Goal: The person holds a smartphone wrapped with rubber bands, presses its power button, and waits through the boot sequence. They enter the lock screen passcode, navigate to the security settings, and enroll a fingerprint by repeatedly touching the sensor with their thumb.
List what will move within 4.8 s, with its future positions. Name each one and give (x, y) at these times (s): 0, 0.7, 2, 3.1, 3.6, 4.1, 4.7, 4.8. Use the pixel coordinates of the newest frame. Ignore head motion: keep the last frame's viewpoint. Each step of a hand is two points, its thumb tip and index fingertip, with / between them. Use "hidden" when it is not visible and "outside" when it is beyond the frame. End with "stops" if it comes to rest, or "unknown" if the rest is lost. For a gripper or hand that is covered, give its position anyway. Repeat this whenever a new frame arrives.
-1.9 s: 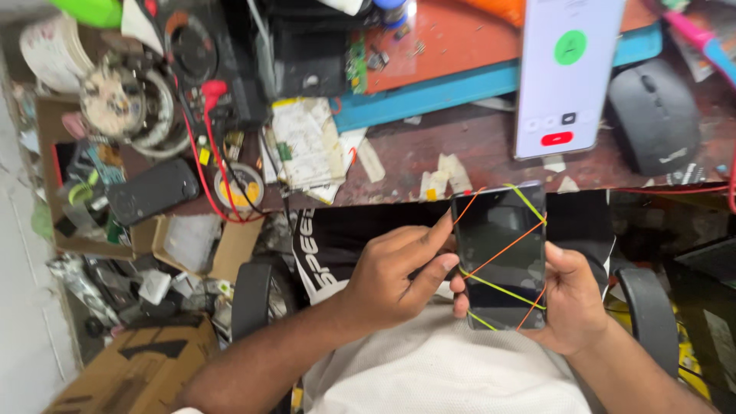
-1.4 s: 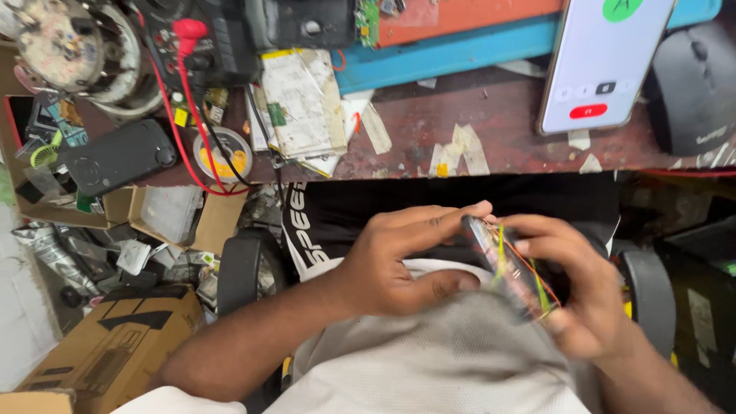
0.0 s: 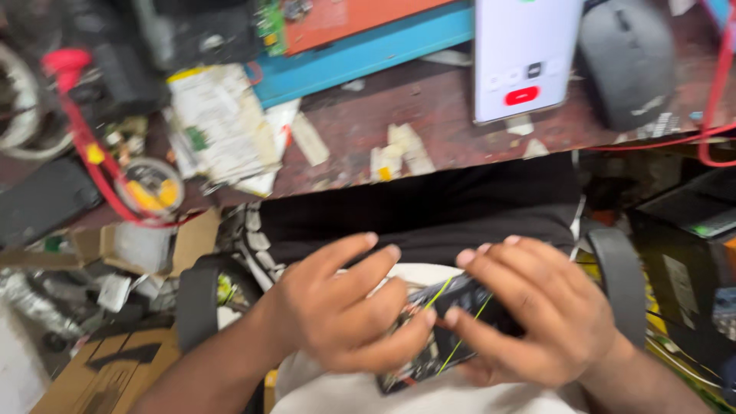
black smartphone wrapped with rubber bands: (458, 327) (463, 323) (461, 366) (512, 214) (514, 231) (509, 269) (512, 267) (512, 265)
left hand: (411, 311)/(422, 314) (419, 318)/(435, 335) (454, 344)/(465, 307) (435, 272)/(427, 226) (437, 281)/(433, 231) (449, 352)/(460, 276) (452, 353)/(466, 273) (449, 347)/(461, 266)
right hand: (454, 359)/(455, 301) (466, 363)/(463, 309) (486, 389)/(480, 337) (567, 203)/(470, 211) (566, 214)/(472, 231) (545, 254)/(486, 292) (549, 256)/(492, 296) (552, 251)/(482, 296)

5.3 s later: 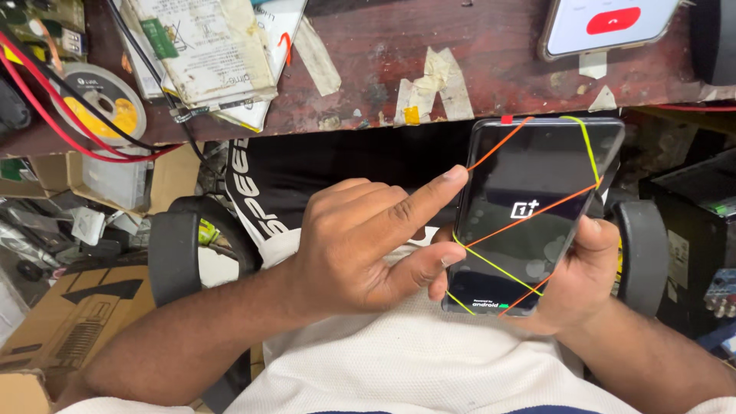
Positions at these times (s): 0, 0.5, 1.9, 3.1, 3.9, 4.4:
black smartphone wrapped with rubber bands: (528, 219) (516, 219) (492, 241) (453, 263) (447, 269) (446, 273)
left hand: (466, 272)/(456, 170) (456, 240)/(449, 158) (448, 237)/(450, 170) (461, 311)/(430, 221) (434, 323)/(422, 237) (426, 323)/(425, 244)
right hand: (593, 214)/(470, 192) (581, 215)/(475, 203) (540, 290)/(467, 261) (484, 320)/(472, 224) (471, 336)/(467, 235) (474, 336)/(464, 252)

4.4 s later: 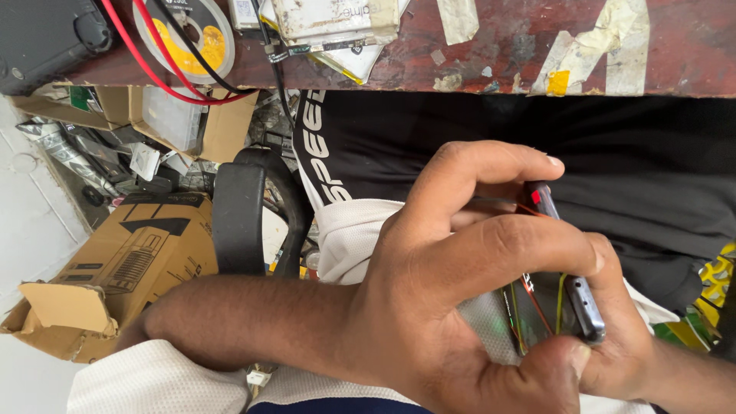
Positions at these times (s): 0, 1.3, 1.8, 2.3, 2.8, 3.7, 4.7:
black smartphone wrapped with rubber bands: (547, 285) (642, 232) (650, 257) (637, 236) (708, 252) (684, 264) (683, 263)
left hand: (558, 362)/(563, 259) (588, 262)/(575, 141) (596, 262)/(590, 170) (543, 188)/(561, 112) (535, 309)/(588, 375) (537, 334)/(596, 371) (543, 364)/(584, 387)
right hand: (555, 355)/(552, 257) (708, 250)/(613, 186) (730, 257)/(600, 205) outside/(556, 202) outside/(600, 226) outside/(559, 257) outside/(563, 241)

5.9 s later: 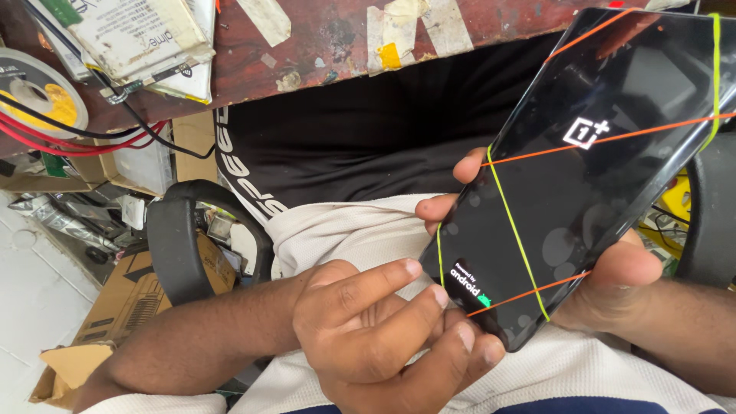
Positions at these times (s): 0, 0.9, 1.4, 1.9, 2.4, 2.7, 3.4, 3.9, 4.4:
black smartphone wrapped with rubber bands: (573, 173) (602, 179) (602, 161) (586, 155) (585, 155) (605, 151) (584, 118) (539, 152) (510, 137)
left hand: (472, 315)/(482, 326) (454, 301)/(475, 305) (453, 303)/(454, 301) (449, 296)/(453, 290) (450, 293)/(456, 288) (465, 281)/(454, 293) (446, 262)/(424, 238) (415, 210)/(418, 205) (400, 197)/(385, 184)
right hand: (641, 265)/(480, 167) (600, 292)/(505, 151) (563, 267)/(513, 141) (549, 253)/(503, 134) (549, 253)/(501, 134) (565, 251)/(517, 127) (712, 139)/(509, 117) (663, 199)/(499, 140) (543, 171)/(527, 116)

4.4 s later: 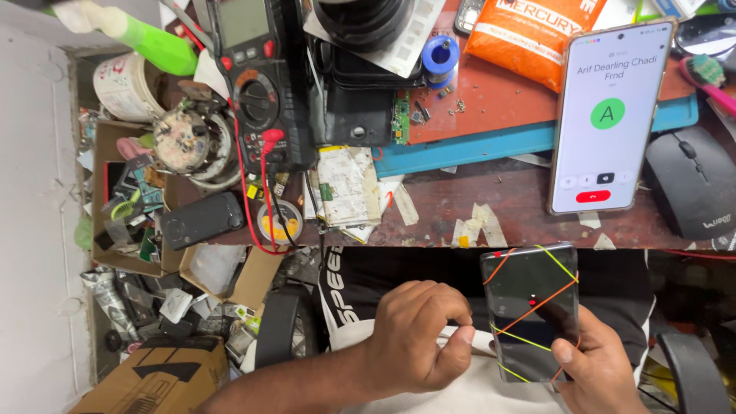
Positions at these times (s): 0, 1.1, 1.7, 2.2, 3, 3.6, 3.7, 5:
black smartphone wrapped with rubber bands: (532, 313) (542, 311) (536, 300) (533, 301) (534, 301) (515, 295) (517, 295) (505, 330)
left hand: (465, 328)/(458, 317) (449, 296)/(466, 284) (478, 306)/(481, 295) (493, 328)/(482, 311) (487, 313)/(485, 296) (478, 300)/(476, 288) (475, 298)/(475, 288) (497, 379)/(462, 264)
right hand: (560, 345)/(545, 299) (606, 391)/(543, 284) (538, 359)/(534, 281) (545, 363)/(528, 281) (526, 369)/(536, 288) (518, 365)/(515, 301) (518, 364)/(513, 303) (529, 355)/(515, 322)

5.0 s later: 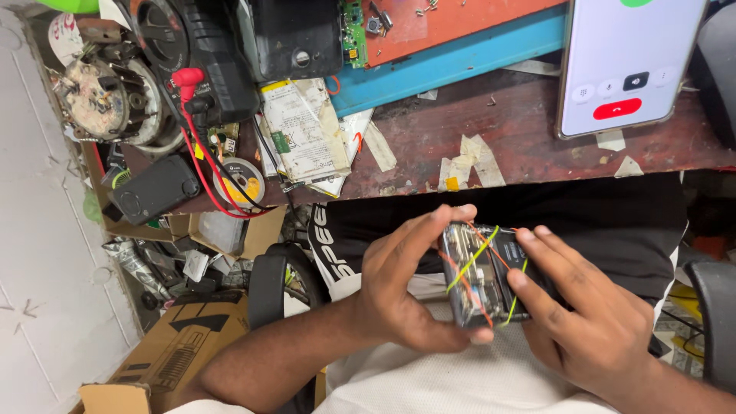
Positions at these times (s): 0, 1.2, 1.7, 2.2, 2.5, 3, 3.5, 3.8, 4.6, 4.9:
black smartphone wrapped with rubber bands: (501, 276) (526, 287) (536, 297) (523, 290) (514, 293) (535, 301) (529, 312) (532, 312) (529, 317) (529, 308)
left hand: (491, 330)/(442, 209) (502, 364)/(450, 293) (501, 374)/(449, 297) (501, 368)/(446, 289) (501, 368)/(430, 284) (503, 378)/(420, 311) (498, 386)/(430, 350) (498, 389)/(436, 355) (492, 404)/(443, 320) (494, 401)/(448, 292)
right hand: (531, 297)/(514, 266) (555, 306)/(535, 291) (565, 325)/(543, 312) (565, 314)/(541, 298) (559, 325)/(534, 300) (561, 325)/(543, 324) (533, 318)/(528, 334) (537, 326)/(529, 339) (544, 334)/(532, 348) (552, 329)/(532, 339)

